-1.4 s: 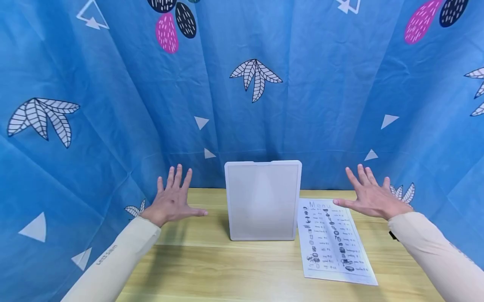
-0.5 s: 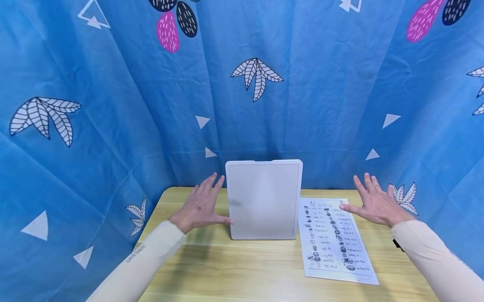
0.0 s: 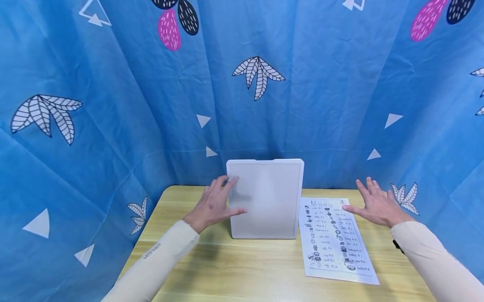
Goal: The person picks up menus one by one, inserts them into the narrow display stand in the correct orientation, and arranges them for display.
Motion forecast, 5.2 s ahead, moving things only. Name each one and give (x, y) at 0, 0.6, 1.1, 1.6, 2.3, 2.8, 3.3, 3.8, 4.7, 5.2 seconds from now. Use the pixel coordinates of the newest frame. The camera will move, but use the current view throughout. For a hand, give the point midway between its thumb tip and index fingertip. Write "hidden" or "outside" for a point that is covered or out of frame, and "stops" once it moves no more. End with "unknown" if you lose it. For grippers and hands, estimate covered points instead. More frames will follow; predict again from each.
left hand: (239, 195) (257, 208) (270, 216) (276, 225) (286, 232) (288, 238) (294, 241) (297, 250) (299, 248) (301, 247)
right hand: (350, 194) (350, 197) (351, 204) (349, 211) (348, 211) (347, 212) (349, 213) (349, 220) stops

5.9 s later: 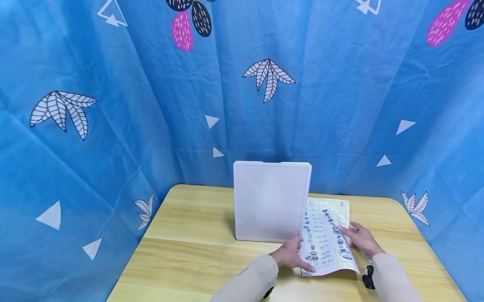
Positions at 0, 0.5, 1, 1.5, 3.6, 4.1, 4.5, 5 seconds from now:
white paper menu sheet: (328, 236) (325, 234) (325, 233) (331, 223) (337, 193) (328, 190) (322, 188) (318, 186)
left hand: (307, 256) (307, 261) (307, 260) (306, 257) (288, 205) (274, 203) (268, 203) (263, 204)
right hand: (345, 225) (337, 226) (336, 225) (349, 217) (368, 195) (367, 187) (366, 178) (367, 168)

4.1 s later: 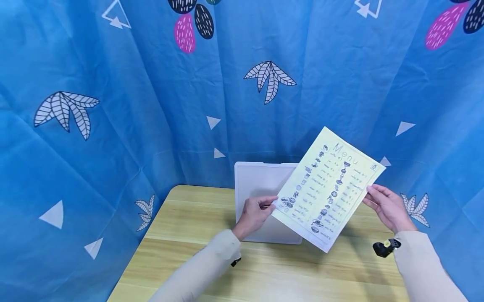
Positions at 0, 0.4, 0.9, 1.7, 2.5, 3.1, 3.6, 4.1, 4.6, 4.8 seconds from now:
white paper menu sheet: (328, 190) (323, 189) (319, 187) (317, 179) (311, 166) (307, 155) (302, 145) (298, 136) (297, 127) (296, 122)
left hand: (275, 204) (269, 203) (264, 205) (259, 198) (252, 189) (246, 181) (240, 171) (235, 161) (232, 153) (232, 149)
right hand: (367, 188) (367, 179) (368, 169) (367, 159) (359, 143) (355, 128) (353, 120) (348, 112) (347, 106) (348, 101)

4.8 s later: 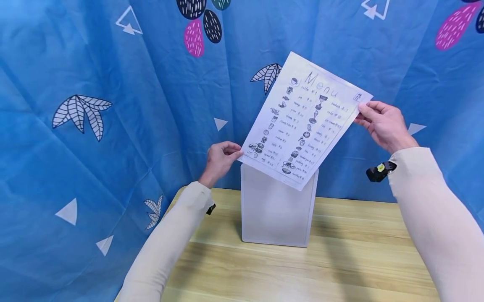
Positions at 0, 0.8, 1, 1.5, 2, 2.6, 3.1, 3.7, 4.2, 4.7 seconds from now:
white paper menu sheet: (302, 123) (301, 111) (300, 109) (297, 104) (298, 96) (297, 93) (295, 93) (295, 93) (296, 99) (296, 106)
left hand: (239, 150) (236, 141) (235, 140) (232, 136) (231, 131) (230, 130) (229, 130) (230, 131) (233, 137) (238, 145)
right hand: (355, 103) (355, 91) (354, 89) (351, 83) (353, 76) (352, 72) (351, 70) (350, 71) (350, 74) (347, 77)

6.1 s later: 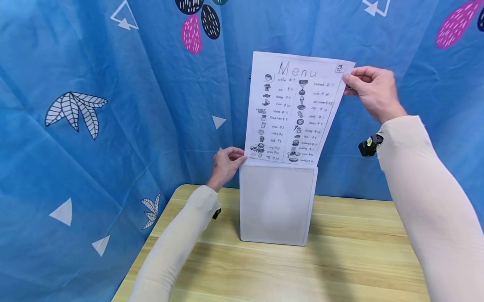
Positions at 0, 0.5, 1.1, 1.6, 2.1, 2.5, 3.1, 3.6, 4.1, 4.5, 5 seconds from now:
white paper menu sheet: (293, 113) (291, 115) (289, 120) (286, 125) (284, 129) (284, 129) (283, 132) (281, 138) (281, 142) (281, 145) (280, 148)
left hand: (242, 155) (242, 156) (243, 156) (243, 156) (243, 149) (240, 132) (239, 116) (238, 123) (238, 128) (239, 131) (238, 133)
right hand: (339, 76) (338, 76) (334, 80) (331, 85) (327, 87) (327, 87) (326, 90) (323, 96) (322, 102) (321, 106) (320, 109)

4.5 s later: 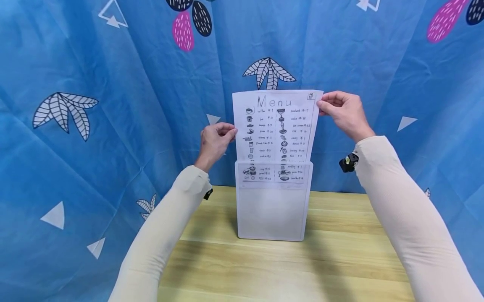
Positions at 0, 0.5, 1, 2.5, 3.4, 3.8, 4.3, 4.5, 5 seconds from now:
white paper menu sheet: (275, 143) (275, 145) (273, 146) (275, 151) (274, 154) (274, 156) (274, 158) stops
left hand: (233, 129) (232, 132) (231, 113) (231, 106) (231, 110) (232, 112) (232, 114) stops
right hand: (315, 102) (313, 105) (312, 106) (314, 102) (314, 106) (314, 108) (314, 110) stops

